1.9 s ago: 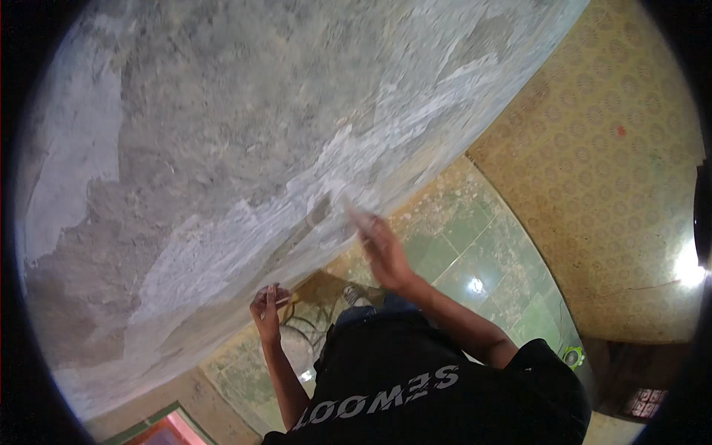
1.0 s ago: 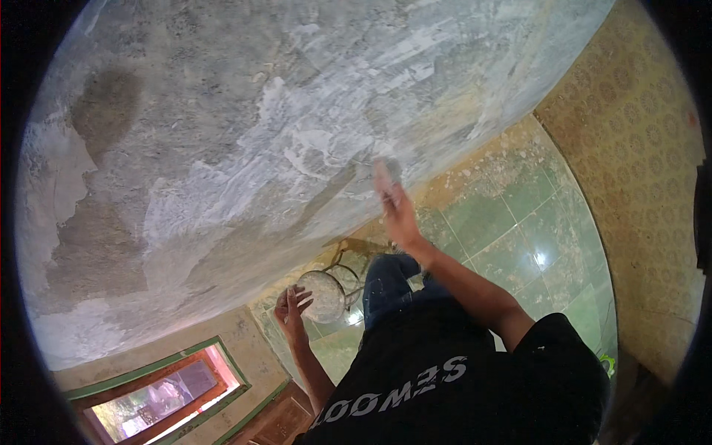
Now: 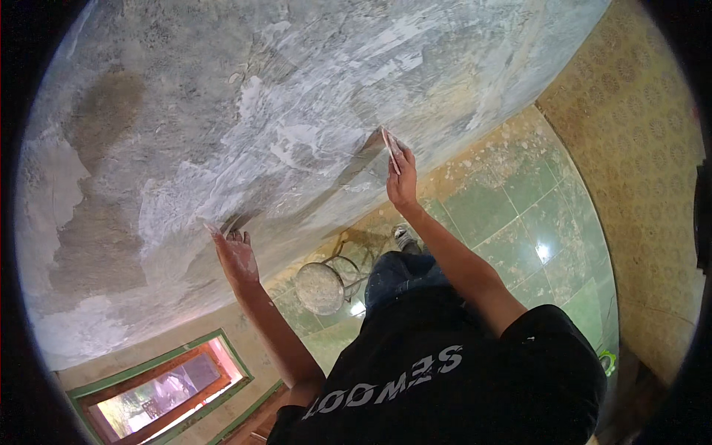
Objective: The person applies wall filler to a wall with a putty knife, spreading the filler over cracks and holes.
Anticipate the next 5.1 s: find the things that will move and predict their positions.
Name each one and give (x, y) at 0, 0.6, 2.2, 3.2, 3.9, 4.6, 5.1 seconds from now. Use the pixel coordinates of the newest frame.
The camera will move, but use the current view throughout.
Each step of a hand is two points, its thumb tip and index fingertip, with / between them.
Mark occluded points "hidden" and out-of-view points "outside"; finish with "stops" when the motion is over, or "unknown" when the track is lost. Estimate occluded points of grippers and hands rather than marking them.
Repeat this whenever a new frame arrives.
red plastic putty knife: (392, 149) (377, 155) (384, 153) (318, 47) (318, 49) (321, 53) (319, 58)
left hand: (210, 232)/(213, 219) (213, 224)/(216, 216) (206, 240)/(215, 226) (216, 237)/(220, 221) (220, 238)/(225, 222) (214, 249)/(223, 226) (217, 246)/(223, 227)
right hand: (392, 158)/(389, 142) (384, 168)/(381, 149) (387, 170)/(384, 157) (340, 75)/(316, 29) (325, 76)/(314, 44) (322, 81)/(309, 49) (345, 91)/(314, 58)

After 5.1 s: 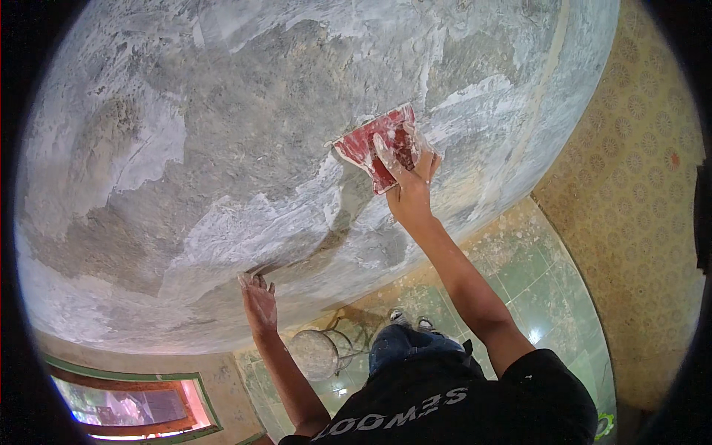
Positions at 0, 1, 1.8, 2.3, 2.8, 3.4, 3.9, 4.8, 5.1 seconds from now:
red plastic putty knife: (377, 146) (374, 150) (372, 152) (379, 149) (380, 148) (370, 160) (370, 164) (368, 178) (375, 184)
right hand: (389, 175)/(376, 145) (395, 155)/(396, 142) (395, 144)/(395, 142) (398, 141)/(399, 134) (398, 139)/(397, 138) (395, 146)/(393, 145) (390, 153)/(389, 148) (393, 158)/(390, 155) (397, 178)/(394, 169)

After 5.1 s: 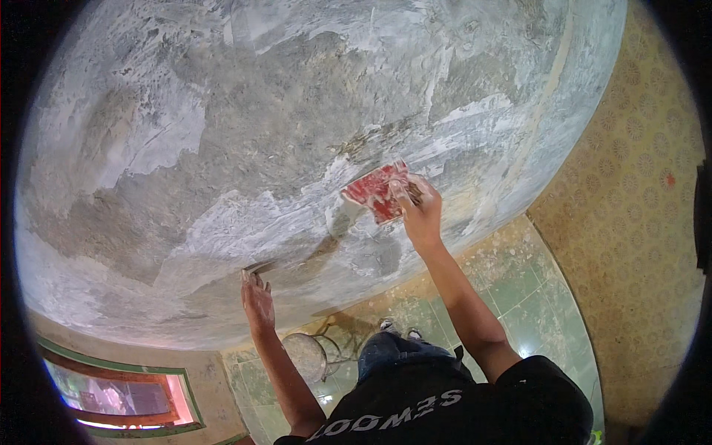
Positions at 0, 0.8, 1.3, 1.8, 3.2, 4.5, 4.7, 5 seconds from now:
red plastic putty knife: (378, 190) (374, 235) (369, 264) (389, 247) (508, 284) (582, 211) (577, 193) (572, 165)
left hand: (245, 280)/(244, 268) (360, 278)/(357, 262) (337, 264)/(345, 250) (386, 267)/(386, 273) (497, 305)/(496, 306) (579, 221)/(577, 227) (578, 197)/(576, 205) (563, 156)/(562, 167)
right hand: (399, 187)/(397, 178) (382, 270)/(363, 259) (397, 269)/(407, 230) (401, 264)/(398, 258) (536, 301)/(535, 276) (598, 227)/(592, 230) (595, 207)/(588, 209) (583, 182)/(577, 180)

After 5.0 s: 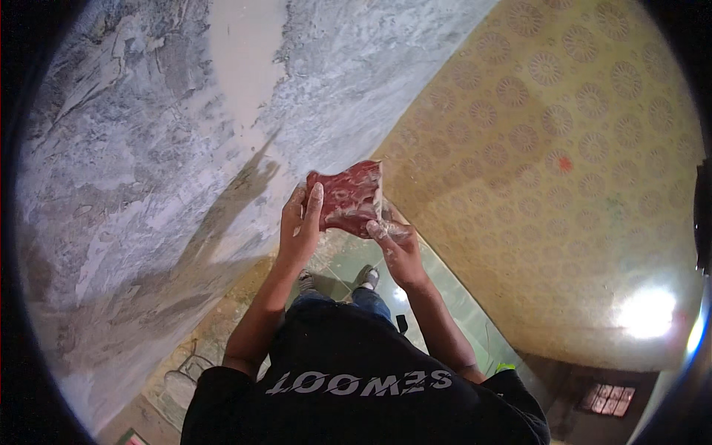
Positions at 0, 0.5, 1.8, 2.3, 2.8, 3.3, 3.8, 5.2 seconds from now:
red plastic putty knife: (348, 199) (377, 185) (346, 169) (360, 143) (365, 165) (364, 180) (349, 203) (354, 362)
left hand: (327, 189)/(330, 204) (361, 166)/(354, 181) (305, 175)/(324, 181) (332, 166)/(349, 170) (334, 176)/(350, 185) (345, 193)/(348, 194) (332, 216)/(334, 213) (367, 367)/(363, 368)
right hand: (371, 227)/(361, 220) (394, 201)/(386, 200) (412, 150)/(402, 137) (361, 174)/(397, 108) (395, 115)/(424, 88) (384, 121)/(426, 83) (362, 148)/(396, 111) (395, 230)/(397, 183)

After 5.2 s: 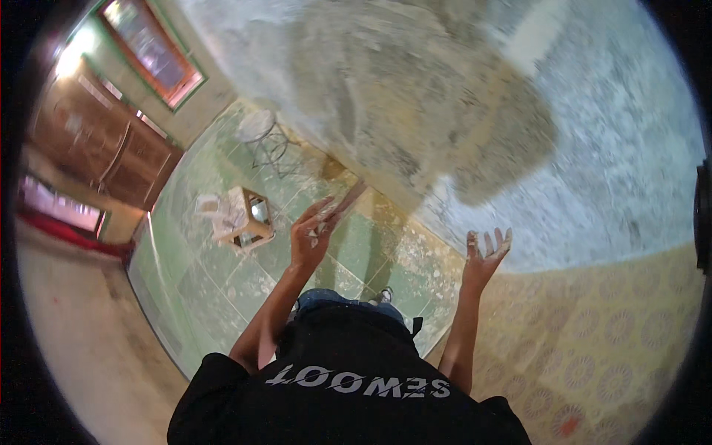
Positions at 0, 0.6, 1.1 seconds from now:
red plastic putty knife: (345, 202) (164, 298) (151, 262)
left hand: (336, 220)/(338, 211) (171, 307)/(171, 305) (153, 270)/(155, 269)
right hand: (471, 235)/(509, 229) (260, 208)/(288, 172) (228, 173)/(245, 146)

